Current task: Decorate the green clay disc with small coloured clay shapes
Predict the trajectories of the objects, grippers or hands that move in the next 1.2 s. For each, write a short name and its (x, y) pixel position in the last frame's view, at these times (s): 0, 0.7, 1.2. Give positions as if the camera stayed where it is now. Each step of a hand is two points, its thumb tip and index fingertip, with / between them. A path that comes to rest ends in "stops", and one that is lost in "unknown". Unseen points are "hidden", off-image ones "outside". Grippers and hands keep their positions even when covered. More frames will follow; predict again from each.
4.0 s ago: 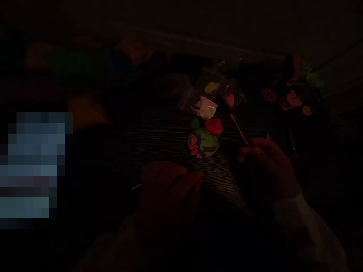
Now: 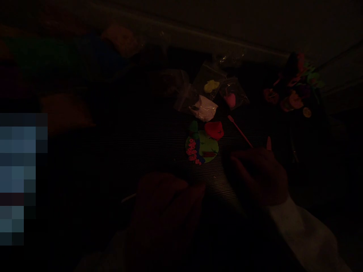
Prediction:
left hand: (197, 197)/(199, 185) (202, 198)/(206, 183) (211, 195)/(218, 198)
right hand: (234, 163)/(232, 158) (225, 166)/(222, 157) (227, 198)/(225, 192)

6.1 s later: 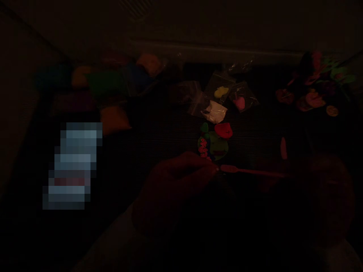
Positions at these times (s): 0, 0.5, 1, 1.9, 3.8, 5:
thin pink sculpting tool with paddle tip: hidden hidden (266, 174) (259, 150) (254, 152) (255, 153)
tiny dark green clay piece: (219, 168) (219, 170) (219, 171) (225, 143) (220, 140) (221, 140)
left hand: (215, 168)/(216, 171) (216, 171)/(217, 172) (217, 172)/(218, 173) (197, 167)/(199, 159) stops

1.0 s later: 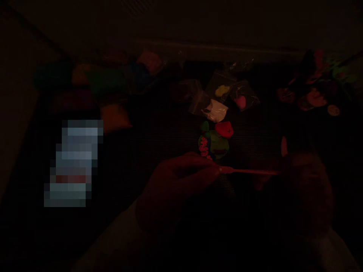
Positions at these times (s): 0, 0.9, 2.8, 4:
thin pink sculpting tool with paddle tip: (267, 172) (260, 149) (255, 151) (256, 152)
tiny dark green clay piece: (220, 170) (226, 142) (221, 139) (221, 139)
left hand: (218, 170)/(218, 171) (197, 166)/(200, 157) stops
right hand: (293, 165)/(289, 171) (268, 148)/(263, 150) (259, 154)/(259, 152) (260, 157)/(258, 152)

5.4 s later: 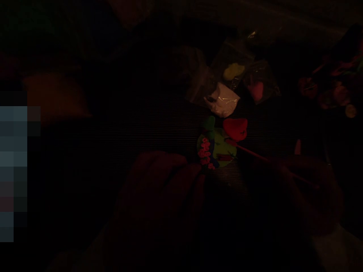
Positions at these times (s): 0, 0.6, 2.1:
left hand: (197, 178)/(199, 169) (196, 179)/(199, 171) (182, 172)/(194, 144)
right hand: (275, 170)/(273, 166) (282, 169)/(279, 167) (318, 164)/(316, 158)

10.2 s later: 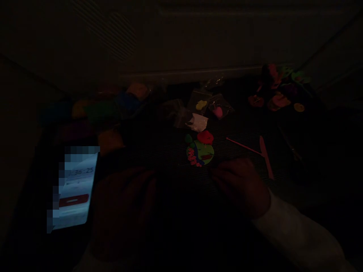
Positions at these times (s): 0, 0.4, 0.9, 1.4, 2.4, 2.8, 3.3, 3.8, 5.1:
left hand: (151, 186)/(153, 173) (153, 185)/(153, 171) (150, 185)/(151, 172) (150, 186)/(150, 173) (156, 184)/(155, 170) (158, 183)/(157, 170) (158, 183)/(157, 169) (159, 183)/(159, 169) (174, 178)/(174, 166)
right hand: (216, 180)/(210, 172) (217, 180)/(211, 173) (228, 173)/(221, 165) (228, 174)/(226, 170) (225, 176)/(226, 171) (226, 176)/(225, 171) (222, 177)/(220, 173) (219, 176)/(216, 171) (222, 178)/(218, 173)

